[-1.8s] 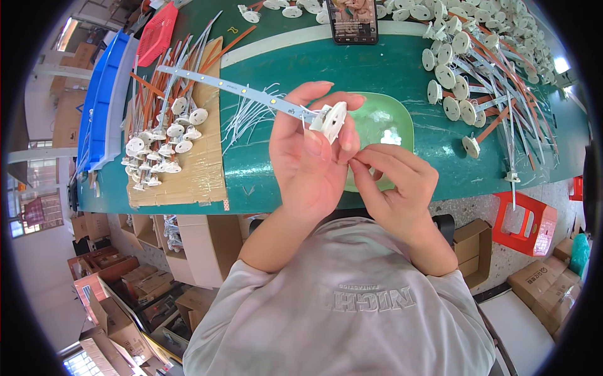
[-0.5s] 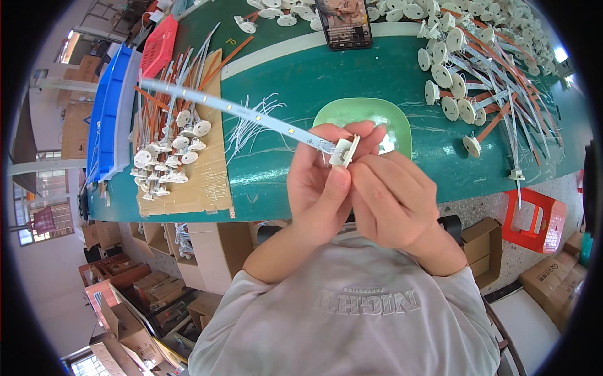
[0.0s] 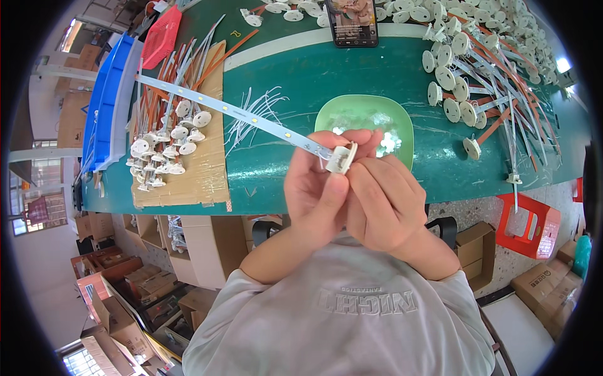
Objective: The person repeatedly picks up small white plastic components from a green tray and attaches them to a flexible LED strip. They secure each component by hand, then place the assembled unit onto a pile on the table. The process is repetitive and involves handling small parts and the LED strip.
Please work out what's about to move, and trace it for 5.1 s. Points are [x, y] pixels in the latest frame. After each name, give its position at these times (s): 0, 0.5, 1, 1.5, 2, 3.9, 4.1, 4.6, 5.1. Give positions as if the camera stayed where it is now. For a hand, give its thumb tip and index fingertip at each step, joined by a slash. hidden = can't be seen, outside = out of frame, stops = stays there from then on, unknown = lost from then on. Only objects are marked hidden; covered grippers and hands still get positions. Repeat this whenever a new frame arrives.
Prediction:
LED strip with white round base: [250, 117] [227, 110] [141, 105] hidden hidden hidden hidden hidden hidden
LED strip with white round base: hidden hidden hidden hidden [432, 126] [213, 139] [220, 129] [228, 118] [252, 106]
left hand: [340, 179]/[342, 136] [299, 163]/[309, 132] [153, 113]/[136, 119] [172, 120]/[161, 119] [343, 191]/[358, 167] [281, 199]/[298, 154] [275, 194]/[294, 154] [283, 176]/[308, 129] [301, 170]/[338, 115]
right hand: [352, 172]/[354, 163] [332, 189]/[330, 179] [355, 283]/[365, 285] [467, 43]/[480, 39] [423, 137]/[441, 125] [368, 175]/[364, 159] [369, 174]/[365, 163] [373, 149]/[375, 148] [364, 169]/[371, 158]

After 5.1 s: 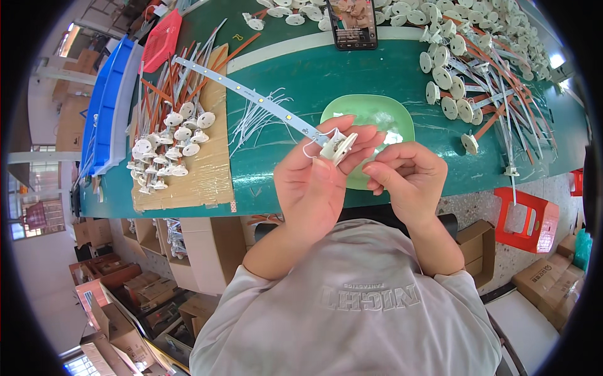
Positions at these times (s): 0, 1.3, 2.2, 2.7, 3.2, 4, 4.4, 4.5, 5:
LED strip with white round base: [264, 102] [257, 121] [265, 128] [269, 129] [271, 130] [246, 103] [251, 113] [258, 114] [152, 118]
left hand: [314, 161]/[344, 112] [254, 186]/[310, 113] [239, 235]/[320, 139] [263, 206]/[306, 113] [318, 193]/[329, 117] [314, 170]/[332, 120] [324, 191]/[344, 142] [328, 193]/[347, 145] [177, 127]/[166, 131]
right hand: [369, 164]/[375, 153] [349, 167]/[351, 160] [354, 180]/[359, 171] [361, 181]/[371, 177] [351, 174]/[364, 168] [331, 169]/[332, 161] [342, 187]/[343, 177] [344, 188]/[346, 178] [428, 168]/[448, 170]

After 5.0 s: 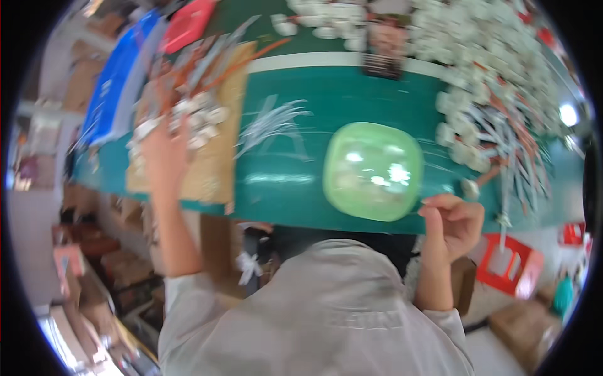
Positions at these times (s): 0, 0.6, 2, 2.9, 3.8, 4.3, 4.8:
LED strip with white round base: hidden [513, 151] [349, 122] [325, 138] [299, 145] [261, 153] [270, 152]
left hand: [188, 116]/[176, 117] [186, 113]/[163, 115] [367, 222]/[383, 202] [342, 235]/[373, 204] [333, 231]/[353, 197] [327, 213]/[336, 176] [334, 211]/[341, 172]
right hand: [429, 208]/[447, 213] [511, 168]/[516, 162] [383, 235]/[383, 222] [374, 230]/[382, 217] [363, 216]/[367, 206] [372, 196]/[369, 189] [391, 183]/[388, 171]

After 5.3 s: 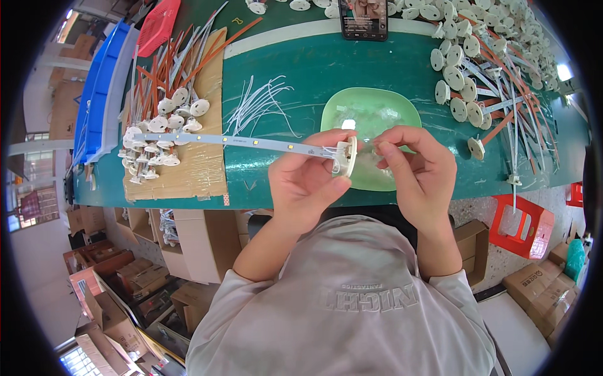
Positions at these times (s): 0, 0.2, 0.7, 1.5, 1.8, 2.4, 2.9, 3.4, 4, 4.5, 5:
LED strip with white round base: [253, 143] [262, 141] [257, 147] [246, 148] [244, 171] [261, 193] [268, 192] [266, 198] [268, 187] [253, 172] [252, 186]
left hand: [346, 181]/[338, 130] [351, 190]/[347, 138] [362, 210]/[365, 164] [363, 201]/[360, 162] [354, 194]/[340, 145] [350, 210]/[336, 159] [366, 219]/[362, 170] [370, 224]/[371, 177] [356, 261]/[368, 217] [350, 269]/[369, 227] [347, 241]/[344, 185]
right hand: [384, 147]/[384, 140] [384, 150]/[384, 143] [378, 151]/[381, 146] [376, 157]/[380, 151] [384, 163]/[388, 157] [369, 190]/[373, 189] [377, 199]/[382, 194] [384, 208]/[385, 203] [368, 244]/[370, 236] [364, 253]/[366, 246] [359, 221]/[356, 217]

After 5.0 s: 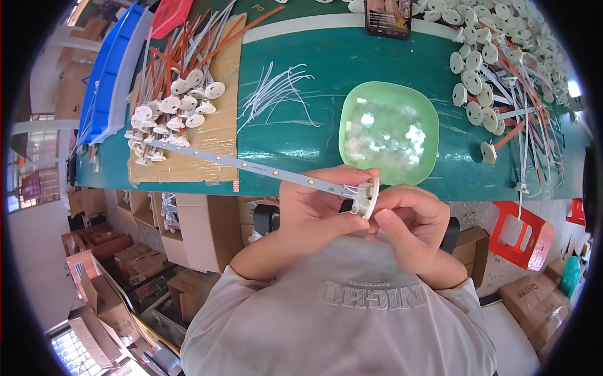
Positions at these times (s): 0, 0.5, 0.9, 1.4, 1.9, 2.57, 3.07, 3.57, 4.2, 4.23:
LED strip with white round base: [269, 172] [270, 169] [261, 164] [89, 91] [141, 79] hidden hidden hidden hidden hidden
LED strip with white round base: hidden hidden hidden hidden hidden [498, 116] [441, 130] [307, 87] [262, 89] [249, 93]
left hand: [363, 234]/[363, 178] [362, 224]/[362, 172] [348, 221]/[345, 173] [71, 121]/[88, 76] [142, 96]/[130, 96] [262, 143]/[260, 132] [358, 203]/[382, 186] [338, 206]/[350, 169] [332, 178]/[332, 136] [329, 168]/[325, 128]
right hand: [375, 215]/[372, 211] [375, 204]/[375, 199] [359, 205]/[362, 199] [273, 256]/[272, 227] [501, 157]/[506, 157] [482, 124]/[493, 120] [377, 214]/[387, 207] [358, 200]/[364, 187] [376, 174]/[376, 160] [377, 165]/[379, 151]

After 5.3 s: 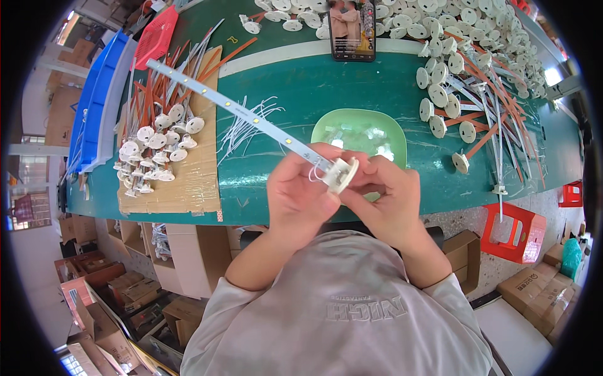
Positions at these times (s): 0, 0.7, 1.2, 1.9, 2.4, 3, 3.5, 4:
LED strip with white round base: [256, 120] [243, 130] [231, 140] [256, 184] [247, 186] [126, 101] [133, 85] hidden
left hand: [329, 196]/[332, 143] [251, 194]/[289, 140] [286, 232]/[301, 149] [330, 234]/[334, 163] [333, 233]/[337, 178] [130, 113]/[117, 124] [147, 132]/[134, 120] [288, 101]/[280, 100]
right hand: [336, 188]/[351, 174] [335, 194]/[343, 179] [361, 200]/[367, 194] [355, 211]/[358, 202] [351, 216]/[346, 210] [464, 157]/[473, 155] [501, 156]/[508, 154] [492, 183]/[499, 179]

